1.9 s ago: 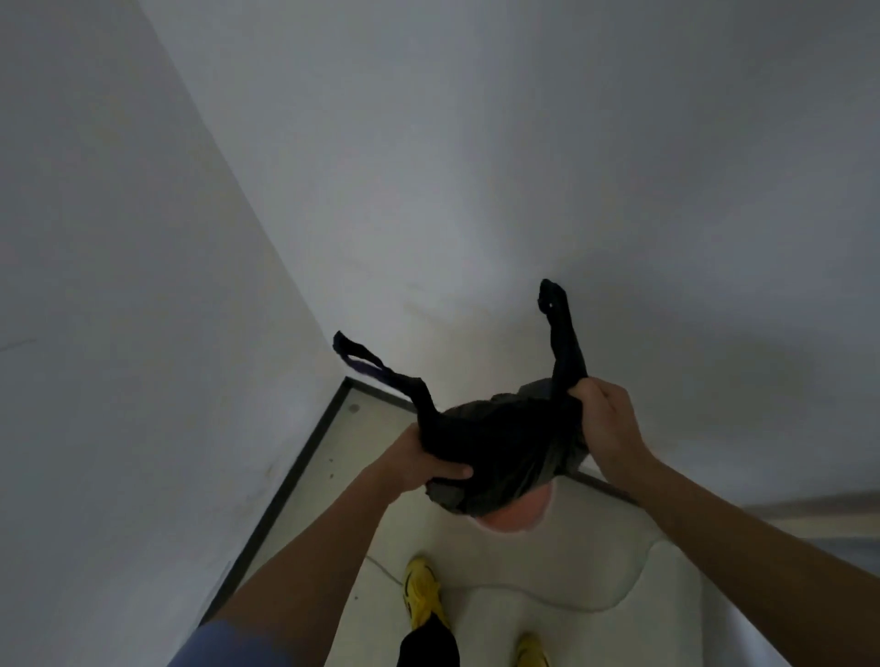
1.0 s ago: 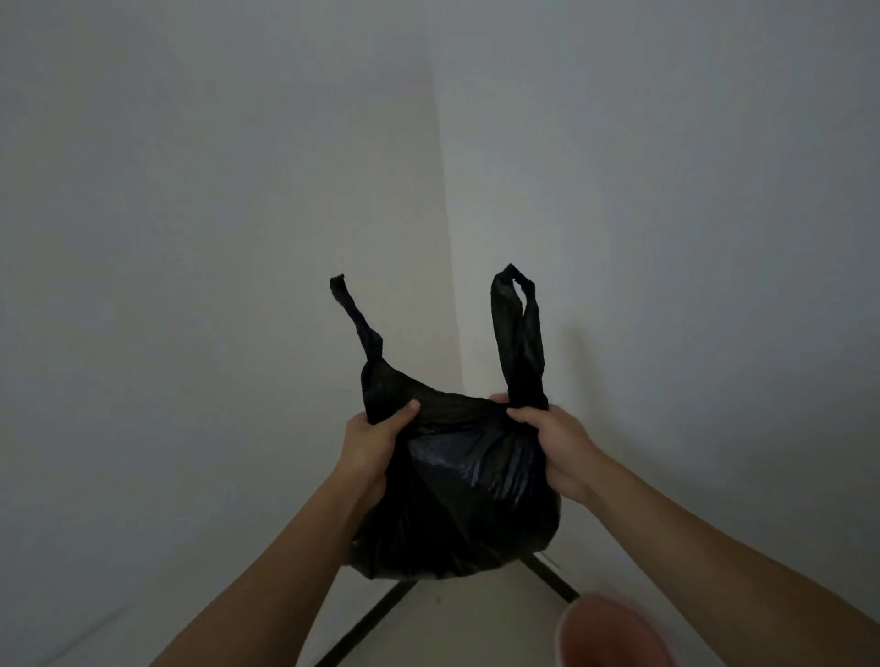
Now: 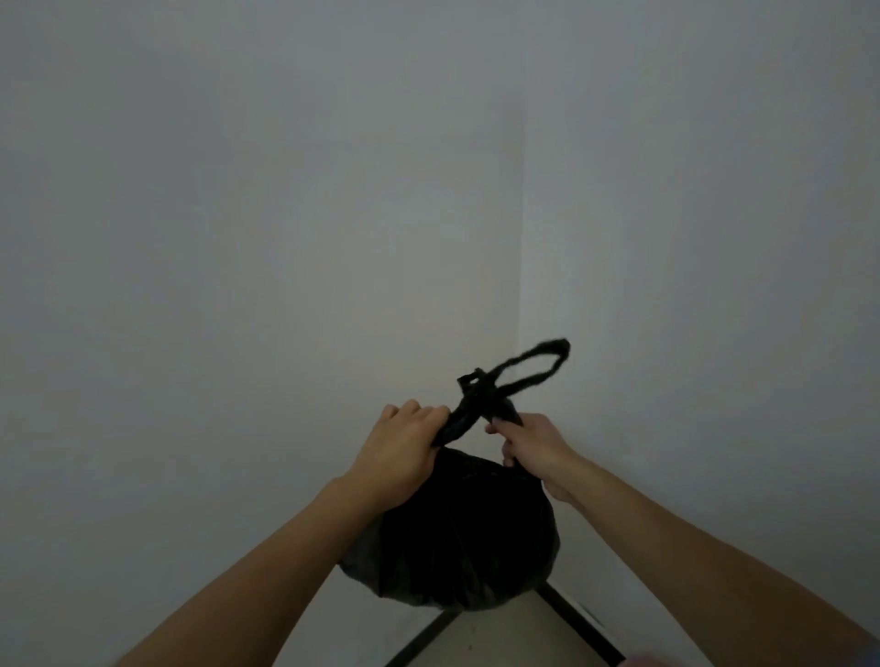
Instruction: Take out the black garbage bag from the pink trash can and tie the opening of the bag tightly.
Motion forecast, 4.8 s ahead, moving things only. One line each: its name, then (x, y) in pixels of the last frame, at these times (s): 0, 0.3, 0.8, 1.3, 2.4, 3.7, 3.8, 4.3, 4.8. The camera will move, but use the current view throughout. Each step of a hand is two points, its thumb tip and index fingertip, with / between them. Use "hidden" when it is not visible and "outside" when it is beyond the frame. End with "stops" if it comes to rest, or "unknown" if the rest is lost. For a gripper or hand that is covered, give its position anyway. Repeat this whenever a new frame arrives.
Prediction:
black garbage bag: (461, 534) (479, 549) (534, 553) (501, 558) (516, 561) (534, 526) (526, 526) (525, 510) (547, 471)
left hand: (434, 439)/(439, 433) (457, 448)/(454, 440) (474, 448)/(477, 461) (514, 469)/(481, 462) (455, 394)/(452, 387) (492, 434)/(490, 454) (495, 429)/(499, 454) (474, 390)/(490, 413) (466, 399)/(473, 423)
right hand: (495, 424)/(487, 437) (493, 412)/(491, 439) (528, 398)/(500, 425) (530, 443)/(549, 440) (515, 404)/(527, 434) (642, 360)/(637, 397) (627, 361)/(624, 400) (591, 402)/(581, 431) (571, 337)/(555, 341)

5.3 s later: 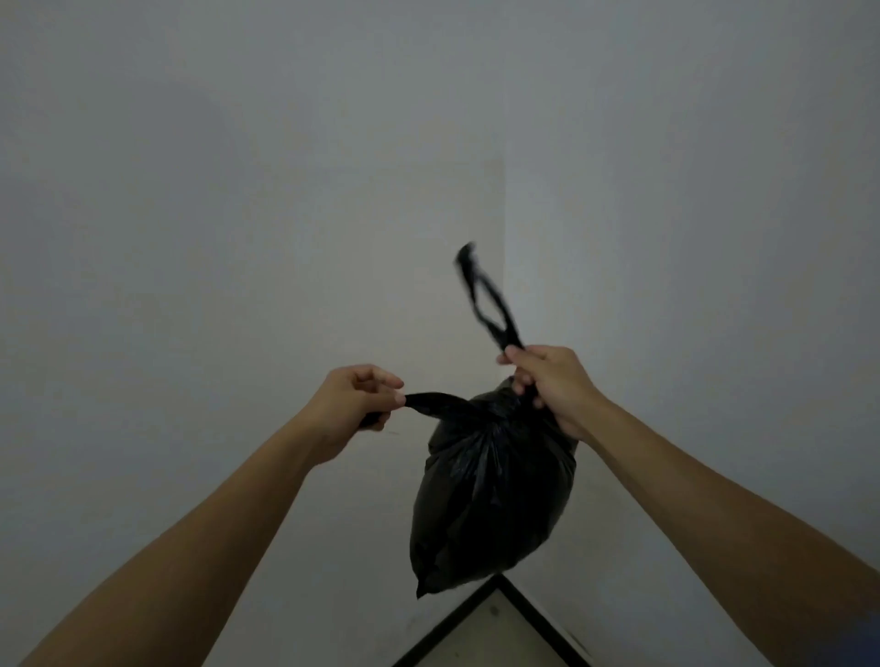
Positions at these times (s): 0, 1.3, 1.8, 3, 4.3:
black garbage bag: (491, 492) (498, 563) (460, 569) (463, 552) (442, 577)
left hand: (400, 405)/(398, 395) (475, 516)/(475, 491) (478, 483)/(474, 483) (453, 451)/(453, 435) (383, 505)/(384, 513)
right hand: (509, 350)/(498, 365) (489, 422)/(474, 451) (516, 445)/(516, 436) (487, 432)/(494, 448) (456, 428)/(459, 442)

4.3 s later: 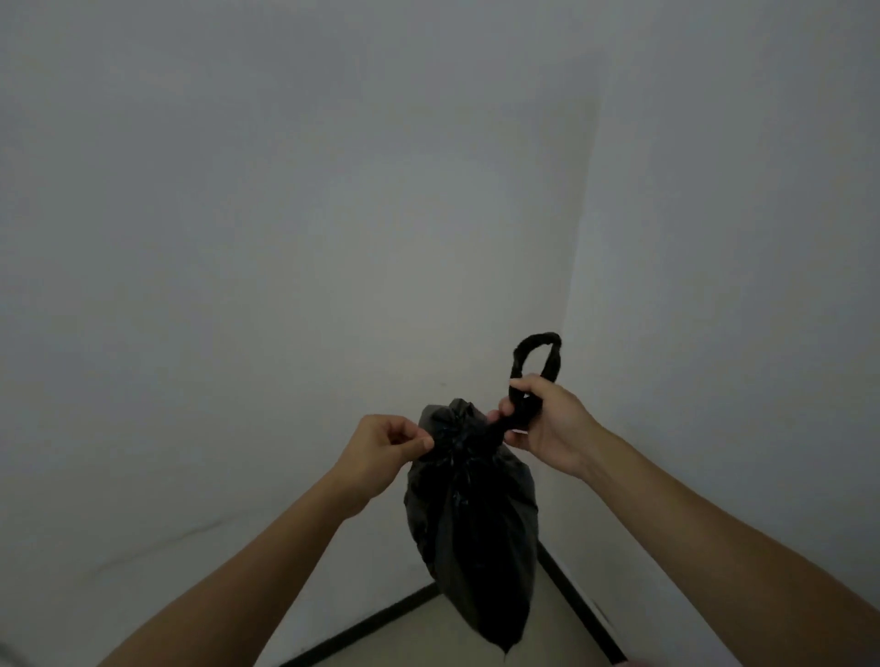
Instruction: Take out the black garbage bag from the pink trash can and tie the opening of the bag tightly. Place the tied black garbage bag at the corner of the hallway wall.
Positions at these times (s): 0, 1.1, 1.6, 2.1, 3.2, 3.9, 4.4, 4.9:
black garbage bag: (474, 520) outside outside hidden hidden hidden outside outside
left hand: (427, 444)/(426, 451) outside unknown
right hand: (508, 384)/(509, 397) outside unknown

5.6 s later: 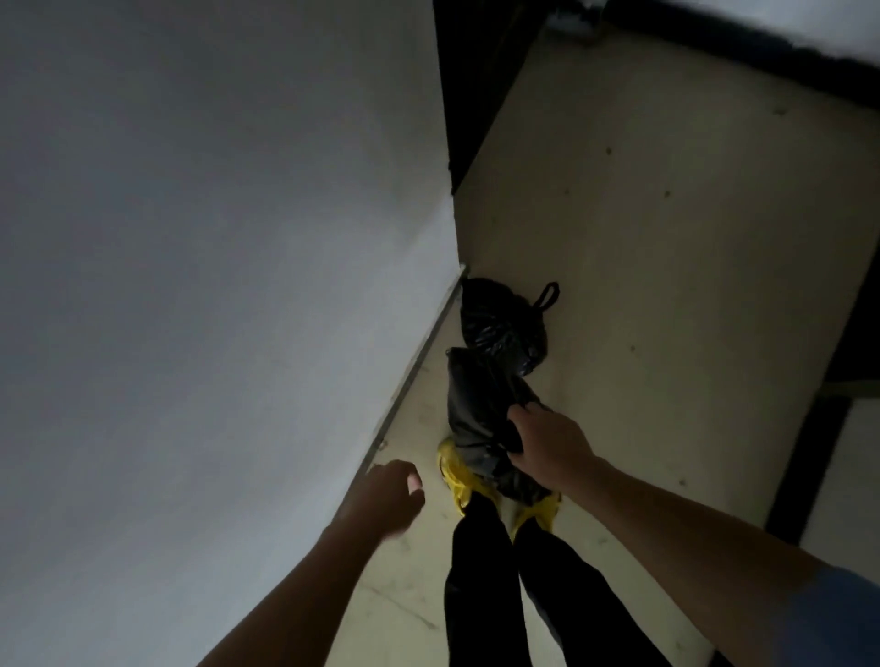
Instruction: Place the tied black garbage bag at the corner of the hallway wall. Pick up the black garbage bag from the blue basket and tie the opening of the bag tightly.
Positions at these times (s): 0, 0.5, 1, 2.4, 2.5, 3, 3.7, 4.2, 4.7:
black garbage bag: (488, 419) (454, 368) (442, 378) (442, 378) (442, 378) hidden hidden hidden hidden
left hand: (423, 486)/(422, 485) (430, 413)/(431, 417) (437, 391)/(438, 393) unknown
right hand: (502, 451)/(508, 416) (458, 386)/(465, 368) (500, 377)/(501, 356) unknown

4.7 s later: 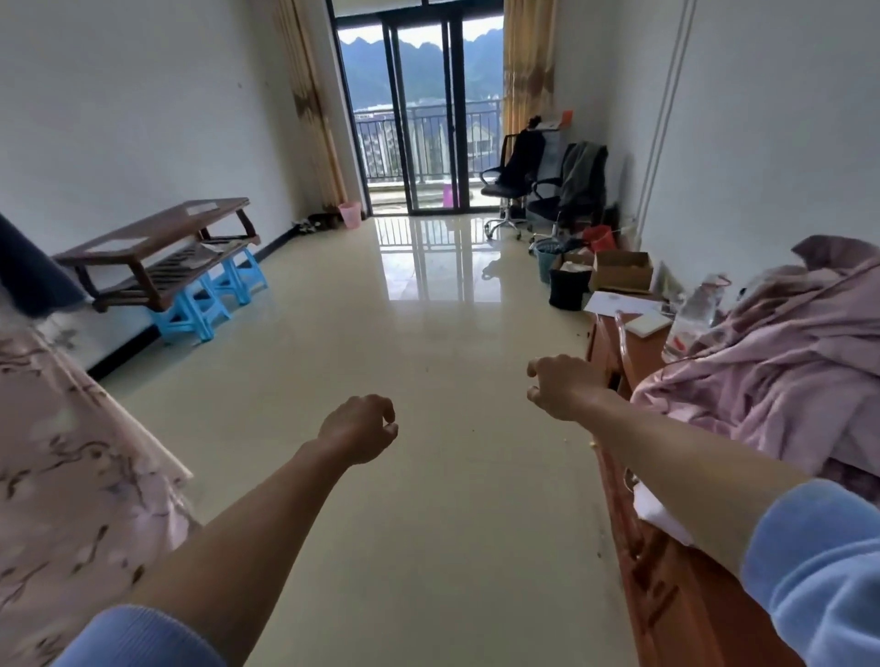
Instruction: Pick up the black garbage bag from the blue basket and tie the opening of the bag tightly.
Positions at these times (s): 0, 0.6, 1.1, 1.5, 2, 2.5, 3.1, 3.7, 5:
left hand: (396, 423)/(393, 423) (399, 269)/(398, 272) (424, 222)/(423, 224) (420, 203)/(419, 206) (449, 181)/(448, 184) (476, 169)/(475, 172) (511, 167)/(511, 169) (542, 184)/(542, 187) (566, 250)/(565, 252)
right hand: (530, 389)/(532, 375) (483, 256)/(486, 250) (478, 217)/(481, 214) (463, 198)/(465, 196) (487, 183)/(491, 182) (511, 175)/(513, 176) (540, 171)/(545, 172) (564, 198)/(567, 202) (546, 252)/(548, 255)

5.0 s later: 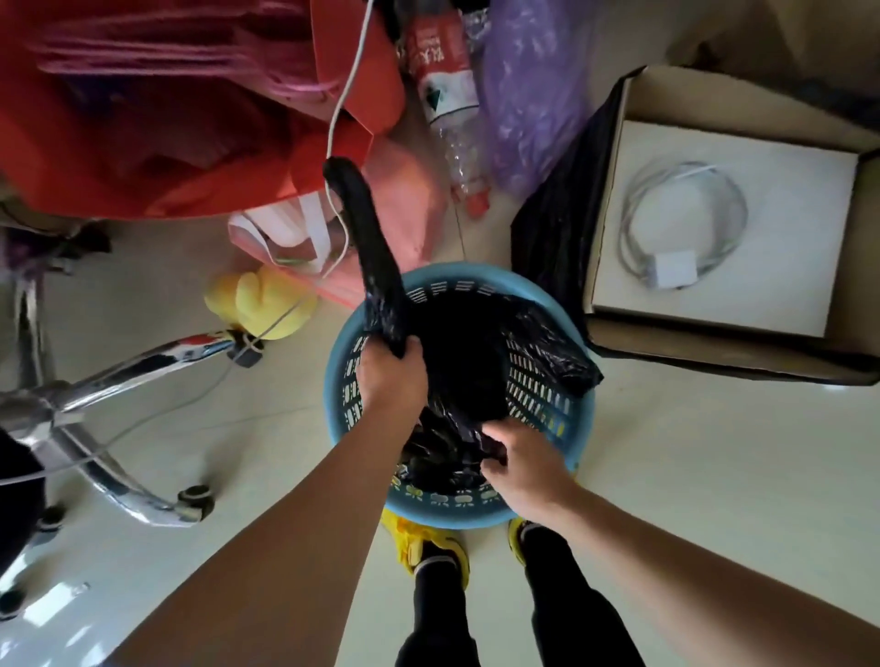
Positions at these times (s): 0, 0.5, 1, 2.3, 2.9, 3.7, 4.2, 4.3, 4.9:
black garbage bag: (457, 392) (440, 400) (419, 414) (442, 409) (431, 391) hidden hidden hidden hidden
left hand: (408, 332)/(399, 338) (456, 437)/(416, 394) (359, 395)/(343, 390) (387, 407)/(360, 384) (338, 368)/(357, 374) unknown
right hand: (486, 459)/(471, 436) (488, 368)/(491, 364) (479, 375)/(469, 356) (501, 329)/(488, 348) (486, 373)/(467, 344) unknown

